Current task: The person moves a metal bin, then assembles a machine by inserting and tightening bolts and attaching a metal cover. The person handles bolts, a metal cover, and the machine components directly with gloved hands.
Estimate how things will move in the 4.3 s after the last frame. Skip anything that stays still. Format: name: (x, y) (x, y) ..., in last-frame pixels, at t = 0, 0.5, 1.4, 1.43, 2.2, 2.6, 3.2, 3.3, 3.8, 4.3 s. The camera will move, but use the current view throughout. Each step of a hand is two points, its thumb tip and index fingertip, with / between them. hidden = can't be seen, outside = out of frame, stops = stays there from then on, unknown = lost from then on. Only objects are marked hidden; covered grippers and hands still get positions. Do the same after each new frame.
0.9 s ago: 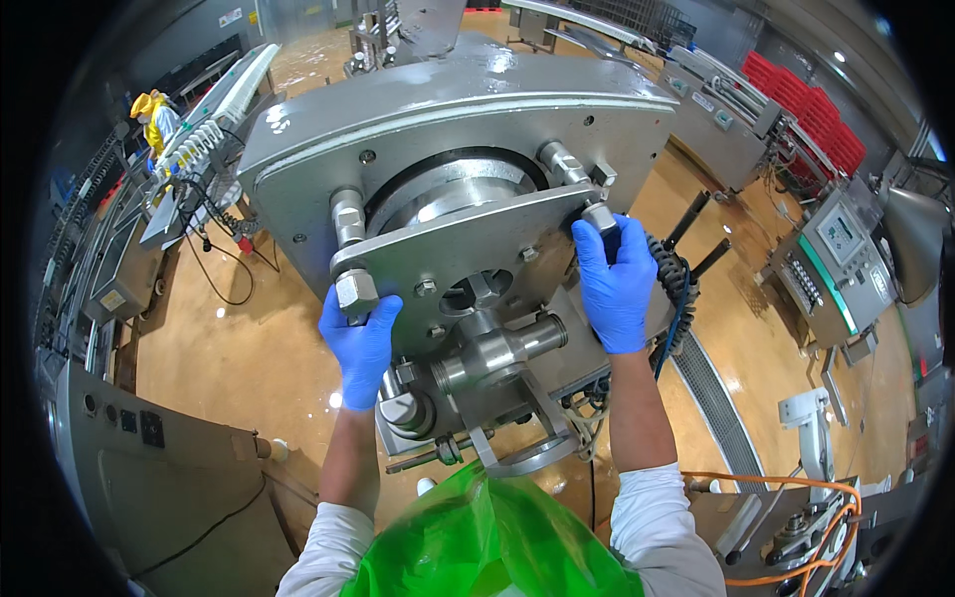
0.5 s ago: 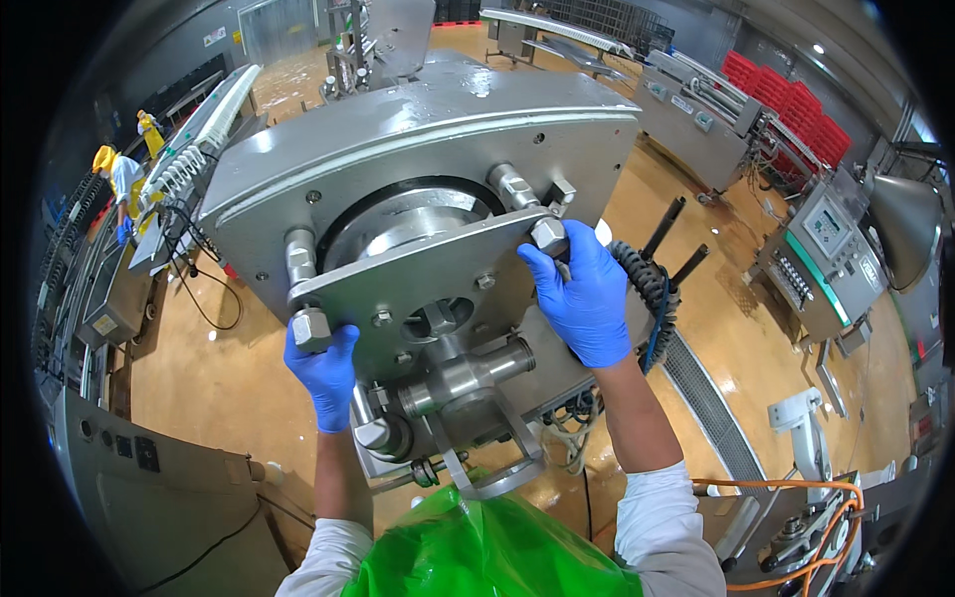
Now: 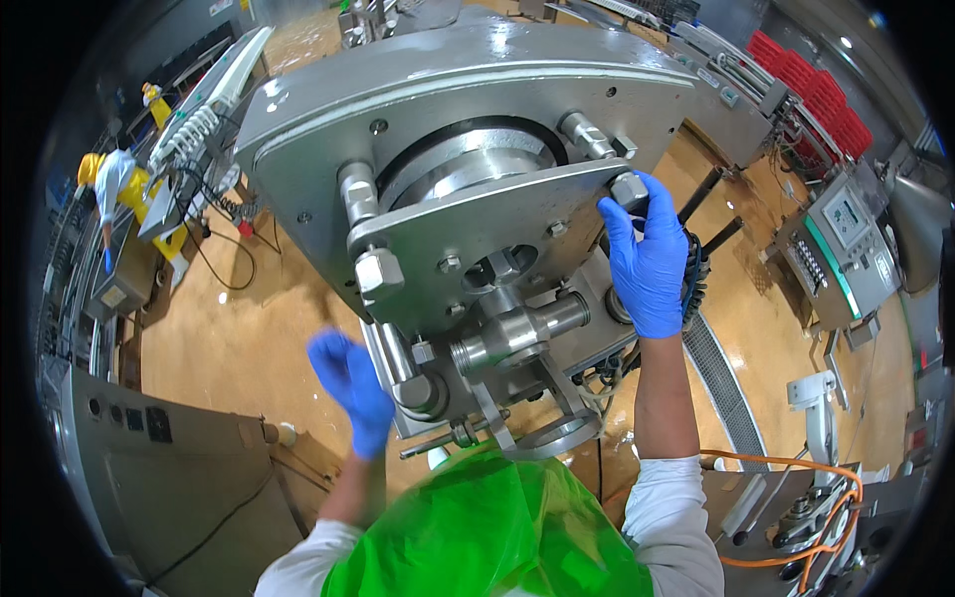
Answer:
steel hex bolt: (379, 272) (379, 272) (379, 272) (379, 272) (379, 272) (379, 272) (379, 272) (379, 272) (379, 272) (404, 276)
steel cover plate with T-pipe: (492, 246) (465, 263) (476, 252) (473, 255) (488, 247) (491, 254) (491, 258) (498, 266) (515, 251) (512, 282)
left hand: (367, 349)/(354, 346) (466, 375)/(504, 363) (478, 345)/(504, 331) (478, 345)/(503, 331) (487, 346)/(514, 329) (489, 349)/(516, 335) (493, 351)/(516, 338) (499, 358)/(516, 350) (520, 350)/(532, 337) (539, 352)/(542, 331)
right hand: (591, 211)/(625, 181) (528, 346)/(527, 360) (599, 266)/(627, 221) (606, 241)/(645, 185) (591, 217)/(628, 182) (598, 196)/(625, 203) (593, 201)/(636, 200) (596, 195)/(640, 195) (617, 202)/(625, 206) (457, 297)/(450, 256)

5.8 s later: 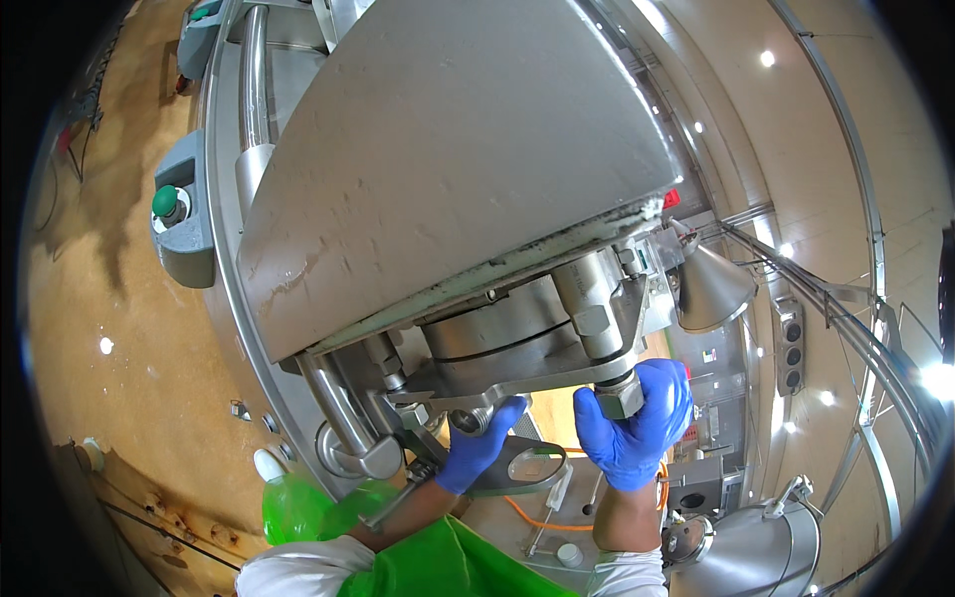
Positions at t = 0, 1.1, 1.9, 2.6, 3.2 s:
steel hex bolt: (619, 397) (573, 365) hidden hidden hidden
steel cover plate with T-pipe: (515, 382) (441, 277) (433, 358) (479, 453) (431, 384)
left hand: (517, 404)/(517, 396) (429, 406)/(429, 387) (480, 437)/(437, 418) (498, 442)/(420, 447) (482, 437)/(427, 429)
right hand: (569, 395)/(623, 362) (598, 419)/(566, 406) (488, 346)/(472, 363) (484, 346)/(486, 379) (479, 354)/(452, 361)

